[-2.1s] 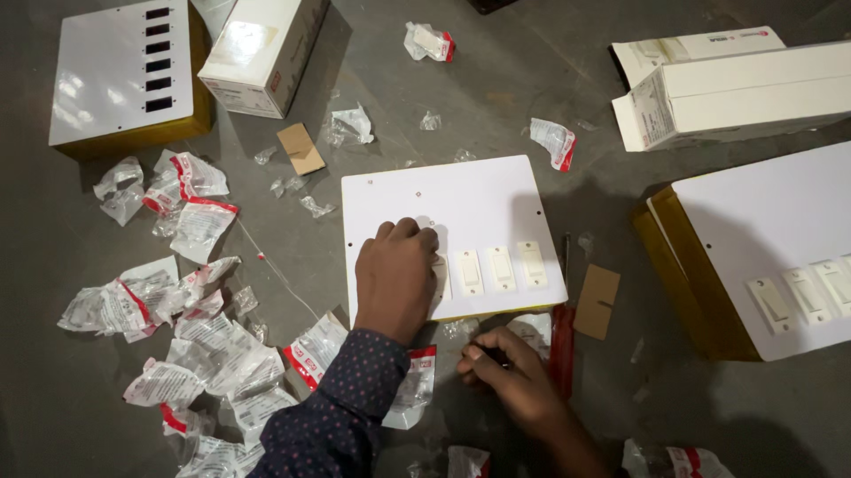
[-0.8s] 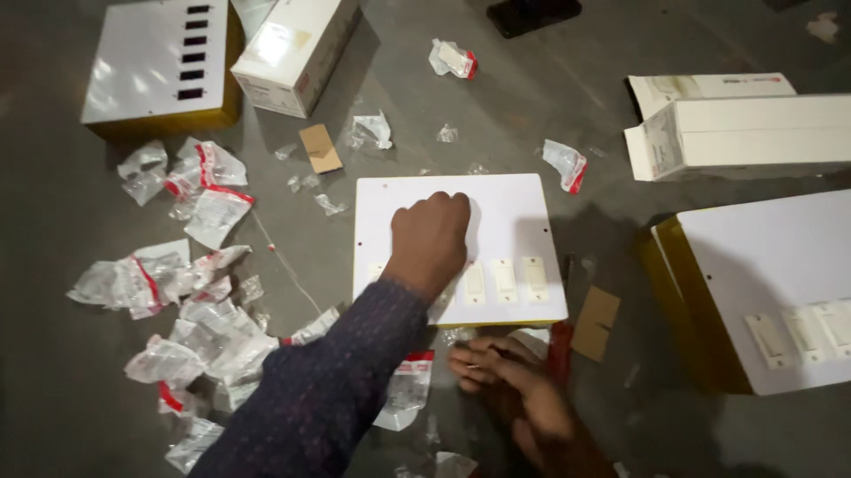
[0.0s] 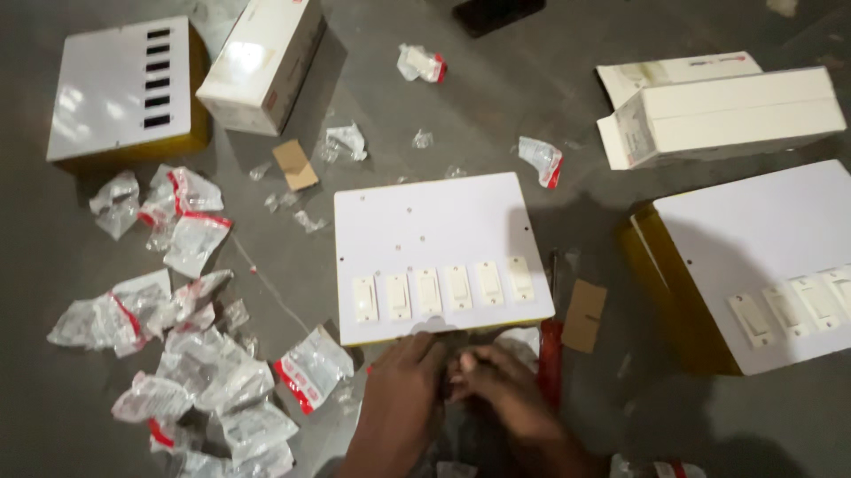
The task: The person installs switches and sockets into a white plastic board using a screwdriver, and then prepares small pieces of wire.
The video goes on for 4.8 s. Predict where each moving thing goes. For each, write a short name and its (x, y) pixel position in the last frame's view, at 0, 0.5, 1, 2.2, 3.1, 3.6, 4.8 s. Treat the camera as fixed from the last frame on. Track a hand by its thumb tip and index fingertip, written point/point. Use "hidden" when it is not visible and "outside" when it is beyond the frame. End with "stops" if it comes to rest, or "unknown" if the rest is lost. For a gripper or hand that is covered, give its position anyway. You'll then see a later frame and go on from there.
left hand: (439, 382)/(443, 359) (439, 386)/(449, 358) (448, 378)/(451, 363) (413, 328)/(419, 311) (442, 313)/(404, 216) (413, 249)/(410, 215) (358, 362)/(338, 340)
right hand: (466, 356)/(452, 357) (478, 353)/(462, 347) (474, 362)/(463, 357) (467, 371)/(457, 370) (465, 371)/(454, 369) (472, 376)/(460, 369) (544, 358)/(570, 356)

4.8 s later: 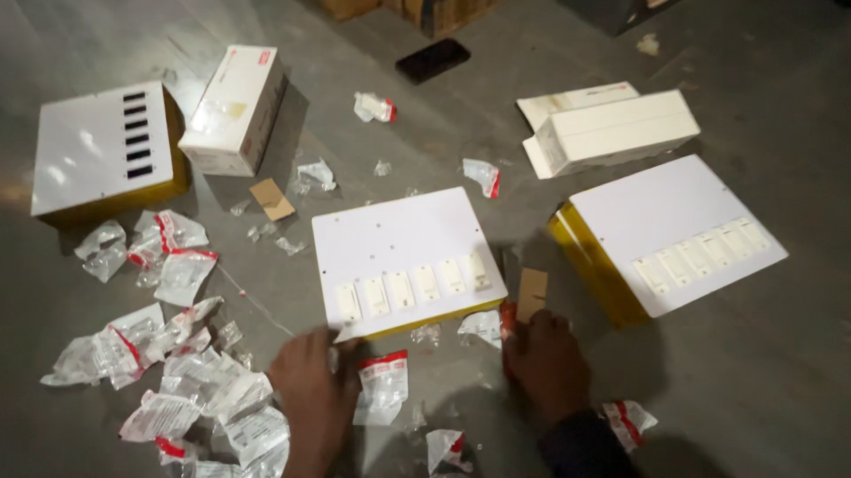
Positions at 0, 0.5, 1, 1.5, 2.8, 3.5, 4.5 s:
red-handled screwdriver: (508, 316) (534, 297) (462, 357) (459, 369) (447, 377) (441, 377) (450, 376)
left hand: (355, 350)/(336, 332) (320, 400)/(308, 392) stops
right hand: (508, 331)/(529, 328) (514, 315)/(519, 317) (465, 400)/(472, 369) (461, 416)/(468, 382) (454, 404)/(454, 374) (444, 410)/(438, 374) (455, 405)/(446, 370)

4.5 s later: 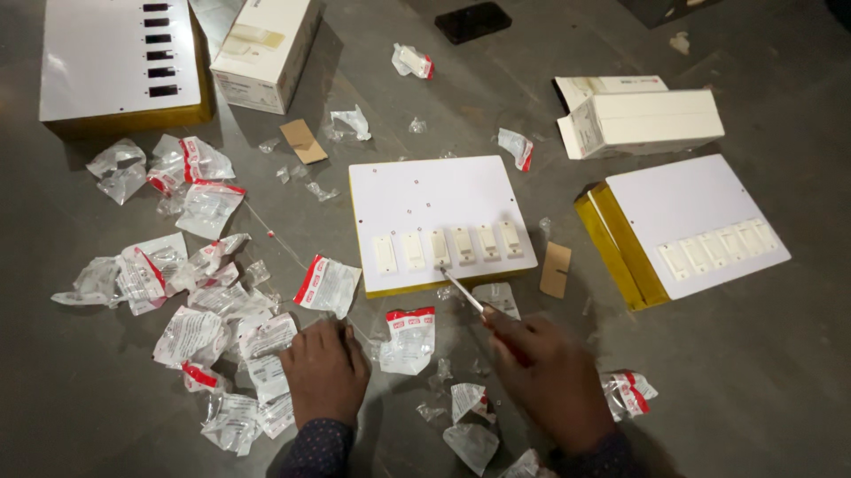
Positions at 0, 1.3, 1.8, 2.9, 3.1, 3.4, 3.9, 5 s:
red-handled screwdriver: (489, 319) (501, 292) (503, 291) (486, 291) (492, 251) (489, 245) (491, 240) (496, 233)
right hand: (497, 344)/(490, 312) (506, 314)/(497, 281) (509, 316)/(501, 284) (493, 309)/(479, 292) (500, 267)/(494, 243) (500, 252)/(500, 232) (497, 249)/(500, 230) (502, 237)/(501, 223)

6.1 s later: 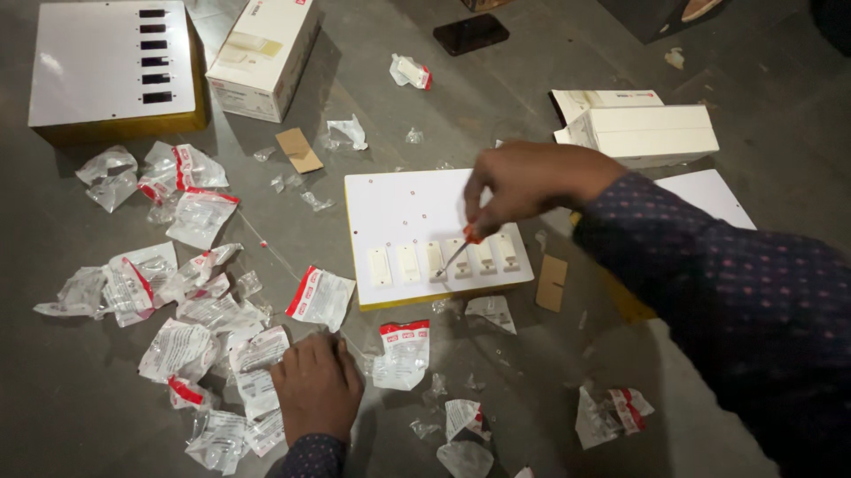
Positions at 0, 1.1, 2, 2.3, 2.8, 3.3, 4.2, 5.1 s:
red-handled screwdriver: (471, 236) hidden (555, 307) (549, 302) stops
clear wrapper with printed text: (178, 351) (178, 351) (178, 351) (178, 351) (178, 351) (178, 351) (178, 351) (216, 304)
white printed plastic wrapper: (258, 392) (258, 392) (258, 392) (258, 392) (258, 392) (258, 392) (258, 392) (238, 343)
left hand: (343, 346)/(329, 346) (340, 363)/(326, 356) (343, 359)/(328, 340) (354, 337)/(341, 318) (359, 201)/(353, 195) (222, 260)/(203, 258) (277, 287)/(272, 266) (222, 369)/(211, 342)
right hand: (477, 239)/(477, 228) (468, 247)/(470, 239) (551, 313)/(557, 311) (491, 345)/(495, 345) (493, 345)/(497, 343) (482, 345)/(488, 342) (481, 348)/(484, 349) (460, 371)/(464, 366)

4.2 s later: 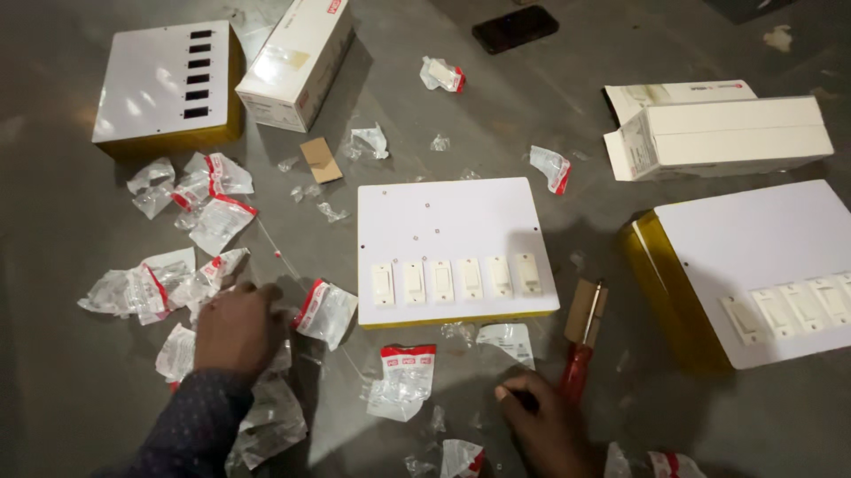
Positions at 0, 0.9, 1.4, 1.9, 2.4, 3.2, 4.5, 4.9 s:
red-handled screwdriver: (582, 348) (582, 348) (582, 348) (582, 348) (582, 348) (582, 349) (517, 348) (526, 350)
small clear screw packet: hidden (278, 332) (278, 332) (278, 332) (278, 326) (404, 303) hidden (484, 376)
clear wrapper with printed text: (178, 352) (232, 331) (219, 341) (203, 351) (185, 336) (202, 348) stops
white printed plastic wrapper: (273, 402) (246, 370) (123, 378) (153, 355) stops
left hand: (283, 318)/(280, 296) (231, 396)/(226, 367) (251, 366)/(245, 305) (243, 408)/(242, 378) (280, 329)/(264, 323) (392, 298)/(395, 293) (487, 359)/(485, 353) (490, 384)/(480, 379)
right hand: (501, 394)/(506, 394) (474, 418)/(482, 411) (482, 417)/(493, 420) (479, 418)/(490, 415) (485, 414)/(492, 412) (572, 372)/(601, 371) (501, 370)/(518, 355) (498, 382)/(512, 365)

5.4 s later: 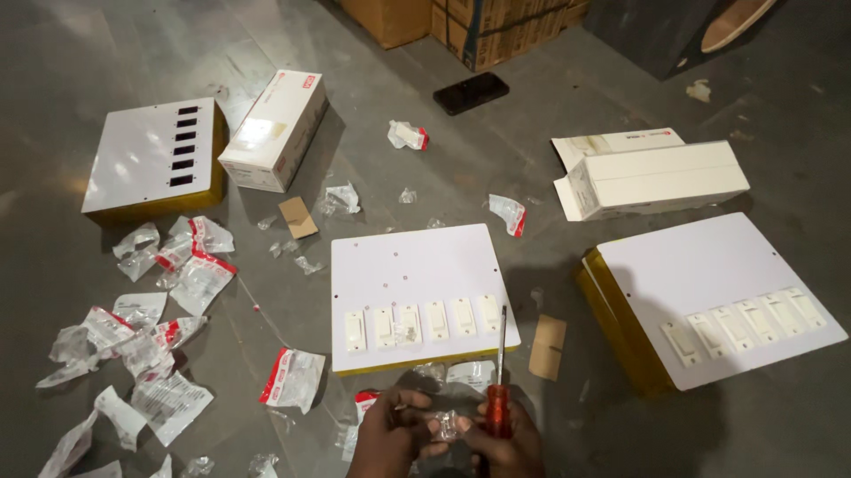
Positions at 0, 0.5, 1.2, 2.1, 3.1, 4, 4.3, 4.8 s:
red-handled screwdriver: (499, 388) (491, 389) (505, 379) (443, 396) (455, 422) (500, 413) (520, 409) (520, 409)
small clear screw packet: (445, 425) (444, 434) (455, 409) (428, 317) hidden (374, 425) (403, 427) (412, 401)
left hand: (430, 423)/(424, 404) (441, 420)/(435, 424) (447, 412)/(448, 404) (406, 321)/(422, 312) (428, 373)/(430, 350) (357, 430)/(365, 417) (391, 432)/(397, 426) (408, 402)/(411, 404)
right hand: (463, 420)/(482, 407) (455, 426)/(477, 405) (465, 406)/(491, 383) (442, 426)/(453, 383) (466, 431)/(469, 416) (490, 411)/(498, 407) (401, 443)/(405, 427) (413, 428)/(422, 435)

